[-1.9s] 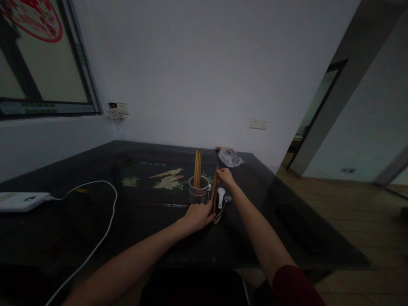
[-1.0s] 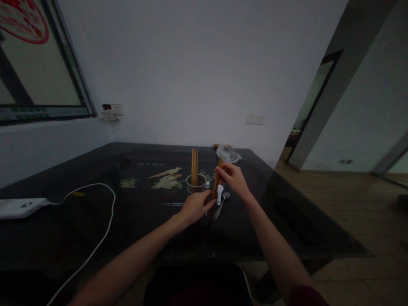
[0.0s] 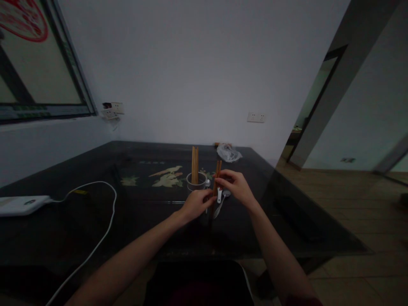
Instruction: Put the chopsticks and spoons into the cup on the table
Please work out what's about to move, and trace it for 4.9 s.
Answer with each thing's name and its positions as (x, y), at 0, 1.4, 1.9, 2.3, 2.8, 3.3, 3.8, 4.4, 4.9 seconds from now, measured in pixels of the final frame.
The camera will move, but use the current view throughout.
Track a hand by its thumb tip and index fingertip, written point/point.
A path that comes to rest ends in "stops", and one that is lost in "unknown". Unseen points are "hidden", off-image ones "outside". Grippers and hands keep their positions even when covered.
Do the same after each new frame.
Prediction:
brown wooden chopsticks: (216, 182) (211, 152) (202, 165) (201, 167) stops
right hand: (215, 180)/(214, 179) (210, 143)/(211, 146) (199, 158)/(201, 160) (198, 161)/(201, 162) (197, 163)/(200, 162) (197, 166)/(199, 164) (206, 166)/(206, 167) (222, 180)/(221, 185) (223, 181)/(222, 185)

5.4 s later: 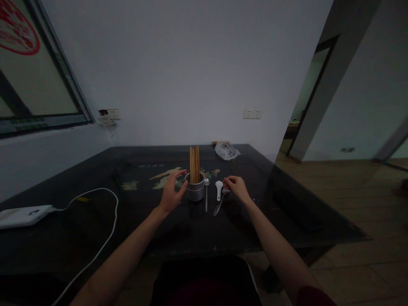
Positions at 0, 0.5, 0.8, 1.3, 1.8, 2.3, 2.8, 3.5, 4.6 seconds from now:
slim metal spoon: (207, 194) (207, 194) (206, 192) (208, 195) (209, 196) (210, 198) (208, 202) (190, 165) (187, 158)
left hand: (187, 182)/(186, 173) (211, 205)/(206, 206) (208, 206)/(204, 206) (209, 212)/(205, 214) (212, 205)/(205, 204) (209, 205)/(206, 204) (207, 204)/(205, 205) (195, 173)/(194, 179) (192, 162)/(187, 168)
right hand: (223, 179)/(222, 183) (224, 179)/(223, 184) (225, 180)/(224, 184) (225, 182)/(225, 186) (225, 183)/(224, 186) (224, 183)/(223, 186) (224, 183)/(224, 186) (220, 182)/(218, 185) (192, 193)/(196, 173)

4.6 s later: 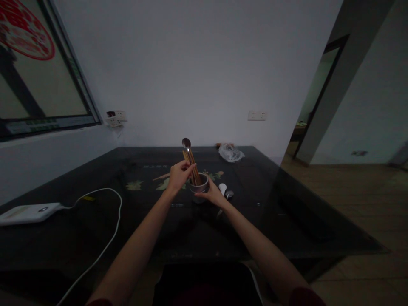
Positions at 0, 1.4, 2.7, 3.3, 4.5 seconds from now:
slim metal spoon: (191, 160) (192, 171) stops
left hand: (196, 164)/(191, 170) (195, 168)/(193, 171) (193, 173)/(191, 176) (189, 170)/(187, 174) (201, 184)/(199, 192)
right hand: (195, 195)/(200, 175) (195, 196)/(202, 175) (195, 196)/(202, 176) (196, 196)/(202, 176) (216, 185)/(221, 171)

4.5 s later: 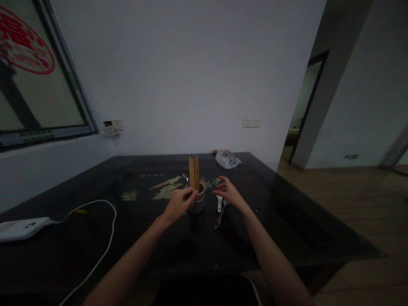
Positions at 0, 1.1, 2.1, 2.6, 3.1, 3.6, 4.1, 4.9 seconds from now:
large metal spoon: (221, 214) (221, 213) (227, 212) (230, 194) (225, 181) (204, 175) (199, 184) (200, 185)
left hand: (197, 192)/(196, 201) (210, 224)/(206, 227) (210, 224)/(205, 228) (200, 205)/(202, 206) unknown
right hand: (213, 193)/(218, 178) (220, 194)/(227, 195) (228, 205)/(232, 200) (230, 189)/(231, 192) (229, 174)/(226, 178) (207, 170)/(207, 173) (198, 182)/(199, 183) (199, 184)/(201, 186)

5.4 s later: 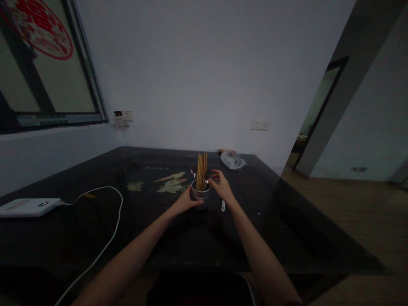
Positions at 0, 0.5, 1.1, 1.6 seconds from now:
right hand: (209, 180)/(212, 171) (223, 178)/(222, 175) (228, 189)/(227, 192) (229, 190)/(228, 192)

